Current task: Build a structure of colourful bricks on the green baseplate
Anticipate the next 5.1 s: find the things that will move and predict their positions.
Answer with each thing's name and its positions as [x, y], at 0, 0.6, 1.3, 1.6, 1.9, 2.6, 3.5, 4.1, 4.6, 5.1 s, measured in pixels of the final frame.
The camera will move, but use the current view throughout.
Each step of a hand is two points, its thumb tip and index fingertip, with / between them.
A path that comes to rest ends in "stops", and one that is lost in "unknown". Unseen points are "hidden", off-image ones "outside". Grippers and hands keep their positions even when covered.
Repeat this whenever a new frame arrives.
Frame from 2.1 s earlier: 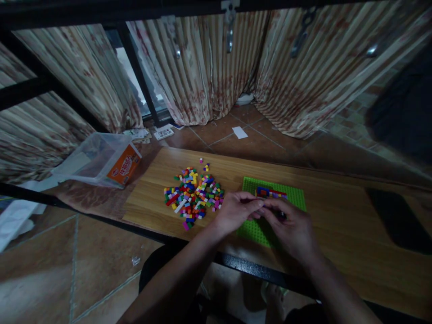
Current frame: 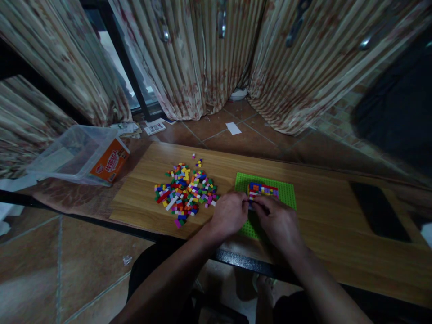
left hand: [246, 202]/[248, 206] [246, 203]/[249, 205] [250, 203]/[249, 203] [250, 204]/[249, 204] [251, 206]/[249, 204] [212, 181]/[211, 183] [258, 208]/[257, 195] [244, 198]/[247, 194] [249, 202]/[251, 197] [252, 201]/[251, 197]
right hand: [255, 203]/[250, 201] [259, 202]/[257, 202] [258, 200]/[257, 201] [257, 199]/[256, 202] [257, 200]/[256, 202] [260, 200]/[258, 201] [258, 206]/[249, 203] [268, 202]/[265, 202] [261, 203]/[259, 202] [262, 202]/[262, 203]

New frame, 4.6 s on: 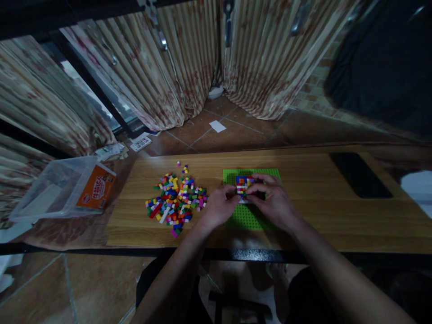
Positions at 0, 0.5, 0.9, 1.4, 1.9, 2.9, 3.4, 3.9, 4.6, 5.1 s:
long white brick: [207, 207] [207, 207] [207, 207] [207, 207] [207, 207] [243, 192] [256, 195] stops
left hand: [238, 197]/[240, 191] [241, 195]/[239, 191] [241, 196]/[240, 191] [242, 197]/[240, 191] [202, 171]/[205, 167] [241, 189]/[242, 189] [237, 188]/[239, 185] [247, 194]/[237, 181] stops
right hand: [249, 195]/[246, 195] [249, 194]/[250, 195] [250, 192]/[251, 194] [250, 192]/[252, 193] [220, 216]/[217, 215] [245, 192]/[241, 195] [259, 198]/[254, 197] [257, 194]/[258, 196] [262, 192]/[260, 193] [261, 192]/[259, 191]

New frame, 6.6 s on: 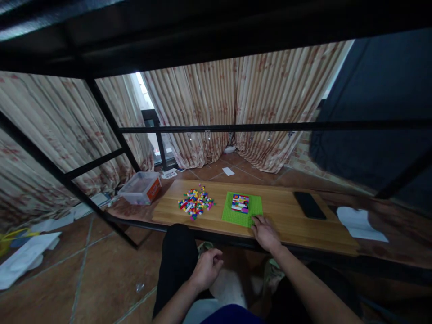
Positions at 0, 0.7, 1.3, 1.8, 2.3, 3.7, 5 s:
green baseplate with brick structure: [243, 209] [257, 212] [248, 211] [241, 208] stops
magenta brick: [193, 218] [193, 218] [193, 218] [193, 218] hidden [226, 228] [231, 204]
left hand: [222, 262]/[224, 256] [220, 252]/[222, 250] [181, 211]/[181, 207] [183, 212]/[184, 209] [188, 212]/[188, 209] [226, 226]/[227, 228] [231, 201]/[232, 204]
right hand: [253, 226]/[251, 219] [247, 227]/[256, 225] [233, 219]/[242, 219] [202, 219]/[203, 217] [197, 221]/[197, 221] [226, 225]/[226, 228] [242, 197]/[240, 196]

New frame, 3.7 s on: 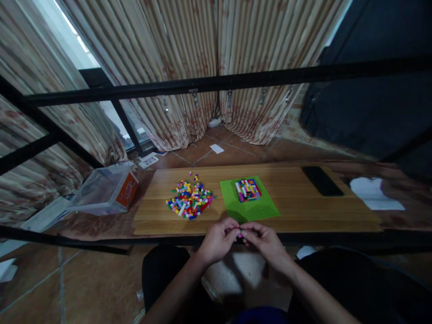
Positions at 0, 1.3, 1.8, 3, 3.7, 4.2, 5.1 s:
magenta brick: [239, 235] [236, 195] hidden hidden [235, 185] [237, 187] [243, 184]
left hand: [239, 232]/[240, 232] [236, 191]/[237, 196] [235, 189]/[237, 183] [239, 193]/[238, 184] [234, 188]/[236, 181] unknown
right hand: [240, 233]/[239, 233] [251, 185]/[247, 185] [239, 181]/[234, 183] [239, 181]/[238, 184] [240, 184]/[237, 184] [240, 189]/[233, 188] [244, 185]/[240, 183]

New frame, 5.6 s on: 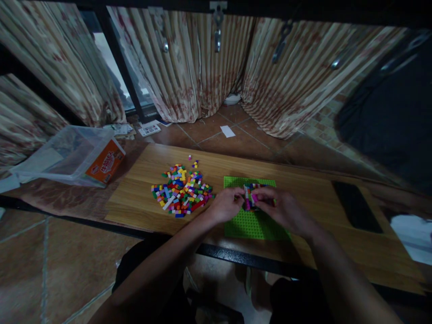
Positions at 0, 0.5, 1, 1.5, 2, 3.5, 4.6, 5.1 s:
left hand: [242, 199]/[249, 197] [244, 203]/[250, 206] [249, 205]/[250, 206] [249, 207]/[245, 208] [248, 203]/[248, 208] [202, 197]/[203, 195] [250, 210]/[249, 210] [249, 210]/[247, 209]
right hand: [256, 202]/[250, 196] [256, 205]/[244, 202] [257, 204]/[248, 198] [257, 203]/[259, 205] [256, 203]/[257, 204] [255, 203]/[256, 205] [253, 207]/[249, 210] [256, 208]/[254, 210]

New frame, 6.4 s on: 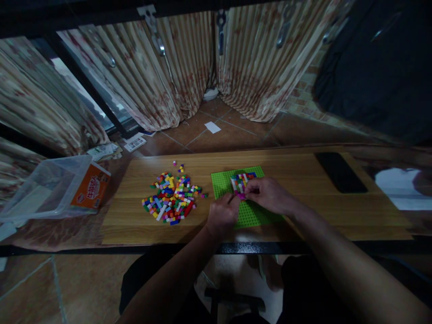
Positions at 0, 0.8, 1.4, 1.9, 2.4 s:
green baseplate with brick structure: [243, 195] [245, 197] [243, 192] [231, 193] [230, 193]
left hand: [236, 202]/[237, 206] [242, 205]/[244, 196] [272, 240]/[274, 209] [272, 253]/[280, 254] [263, 255]/[265, 268]

